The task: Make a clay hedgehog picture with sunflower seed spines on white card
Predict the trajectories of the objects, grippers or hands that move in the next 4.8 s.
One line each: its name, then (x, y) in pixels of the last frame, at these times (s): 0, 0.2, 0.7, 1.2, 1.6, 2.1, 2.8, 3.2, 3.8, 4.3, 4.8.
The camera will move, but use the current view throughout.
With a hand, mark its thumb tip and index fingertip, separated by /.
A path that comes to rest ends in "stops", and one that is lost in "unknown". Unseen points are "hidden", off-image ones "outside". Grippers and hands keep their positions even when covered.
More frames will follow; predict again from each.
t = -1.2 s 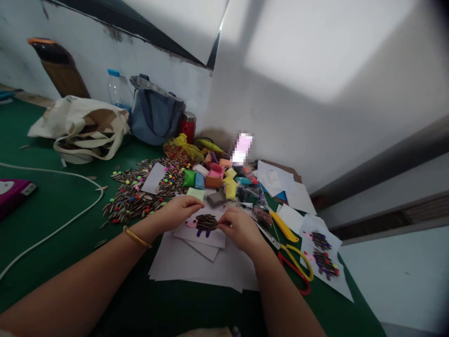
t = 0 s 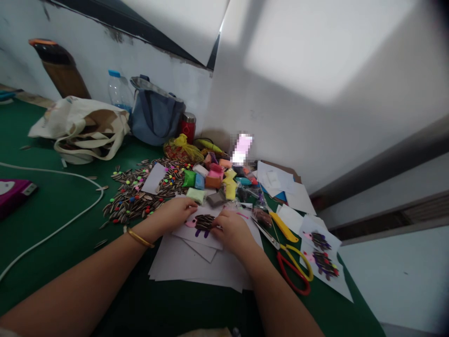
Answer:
left hand: (196, 209)/(197, 212) (200, 198)/(200, 206) (207, 204)/(214, 215) (217, 216)/(214, 223) (215, 214)/(210, 222) (196, 202)/(200, 202) (191, 205)/(198, 205) (192, 208)/(196, 208) (191, 210)/(196, 211) (192, 210)/(196, 211) (191, 201)/(197, 202)
right hand: (213, 228)/(213, 228) (214, 222)/(215, 223) (204, 227)/(202, 222) (217, 216)/(215, 219) (227, 208)/(223, 209) (225, 219)/(217, 216) (224, 222)/(220, 221) (220, 222)/(216, 221) (219, 223)/(214, 222) (218, 222)/(213, 222) (221, 217)/(216, 216)

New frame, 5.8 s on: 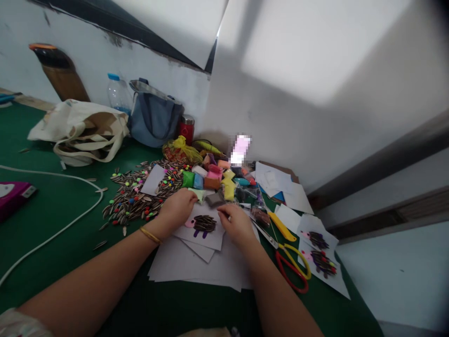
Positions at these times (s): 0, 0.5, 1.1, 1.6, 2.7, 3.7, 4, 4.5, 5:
sunflower seed with clay tip: hidden (211, 214) (222, 219) (215, 223) (213, 223) hidden hidden hidden hidden
left hand: (196, 199)/(195, 204) (216, 212)/(212, 217) (198, 205)/(201, 209) (189, 213)/(194, 212) (189, 212)/(195, 210) (210, 209)/(217, 207) (214, 215)/(210, 220) (203, 200)/(193, 210) (201, 199)/(193, 209)
right hand: (220, 214)/(216, 212) (209, 219)/(210, 220) (226, 219)/(221, 220) (221, 225)/(215, 224) (219, 224)/(214, 224) (209, 219)/(207, 219) (213, 216)/(212, 219) (231, 186)/(230, 172) (230, 149)/(233, 146)

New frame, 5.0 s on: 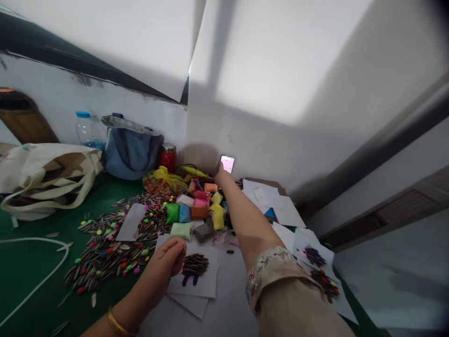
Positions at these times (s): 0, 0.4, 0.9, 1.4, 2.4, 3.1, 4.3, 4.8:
left hand: (188, 243)/(180, 256) (186, 239)/(179, 254) (185, 238)/(178, 256) (183, 239)/(177, 256) (181, 237)/(177, 255) (181, 236)/(176, 255) (181, 237)/(177, 255) (186, 237)/(178, 250)
right hand: (216, 173)/(219, 169) (235, 186)/(236, 171) (235, 186)/(227, 179) (238, 185)/(236, 181) (231, 180)/(233, 170) (231, 180)/(233, 165) (233, 184)/(232, 171) (228, 191)/(227, 192)

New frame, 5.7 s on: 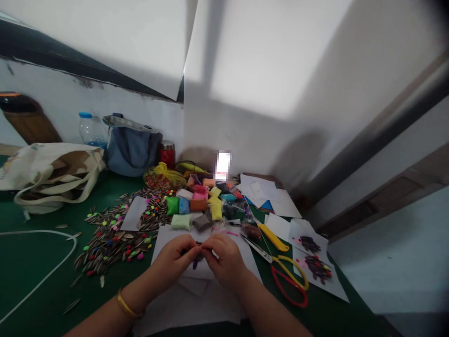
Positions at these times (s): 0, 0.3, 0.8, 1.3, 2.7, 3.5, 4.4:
white card with clay hedgehog: (198, 264) (198, 264) (198, 264) (198, 264) (193, 257) stops
sunflower seed with clay tip: (200, 245) (199, 245) (211, 236) (215, 236) hidden hidden (214, 237)
left hand: (202, 248)/(193, 260) (200, 248)/(193, 261) (190, 234)/(187, 246) (180, 239)/(174, 248) (180, 241)/(175, 252) stops
right hand: (204, 250)/(201, 251) (204, 251)/(201, 253) (217, 239)/(214, 240) (218, 239)/(220, 241) (219, 173)/(218, 171) (213, 176)/(211, 176) (218, 243)/(217, 242)

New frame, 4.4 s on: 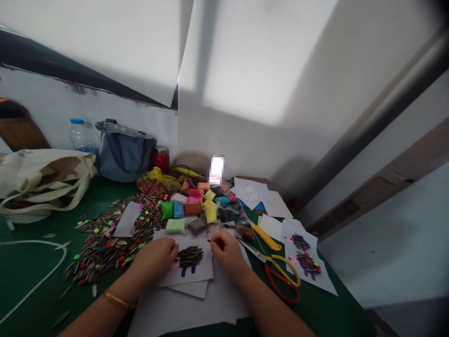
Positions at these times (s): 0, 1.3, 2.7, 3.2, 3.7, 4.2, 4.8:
sunflower seed with clay tip: (209, 241) (208, 241) (208, 241) (208, 241) (208, 241) (208, 241) (207, 253)
right hand: (213, 245)/(212, 245) (213, 245)/(212, 246) (213, 245)/(211, 246) (213, 245)/(212, 246) (213, 246)/(211, 246) (213, 246)/(211, 246) (213, 255)/(210, 256)

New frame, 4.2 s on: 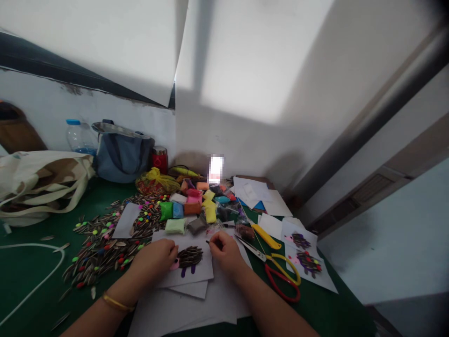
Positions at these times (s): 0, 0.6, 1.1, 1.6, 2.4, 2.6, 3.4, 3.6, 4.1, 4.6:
white card with clay hedgehog: (188, 260) (189, 261) (189, 261) (188, 260) (188, 260) (187, 260) (187, 271) stops
sunflower seed with clay tip: (208, 242) (207, 253) (203, 254) (201, 255) (201, 255) (201, 255) hidden hidden hidden hidden
sunflower seed with clay tip: hidden hidden hidden hidden hidden hidden (182, 244) (188, 249) (196, 251) (197, 250)
left hand: (176, 248)/(170, 258) (177, 247)/(171, 260) (178, 250)/(172, 260) (178, 248)/(172, 260) (178, 249)/(171, 260) (178, 249)/(171, 260) (173, 226)/(189, 229) (179, 230)/(197, 235) (185, 234)/(202, 244) (188, 236)/(208, 249)
right hand: (212, 246)/(211, 246) (213, 255)/(209, 256) (207, 257)/(204, 257) (205, 257)/(204, 257) (205, 255)/(205, 256) (205, 255)/(204, 256) (202, 251)/(198, 250) (200, 252)/(192, 243) (196, 257)/(196, 259) (194, 260)/(191, 260)

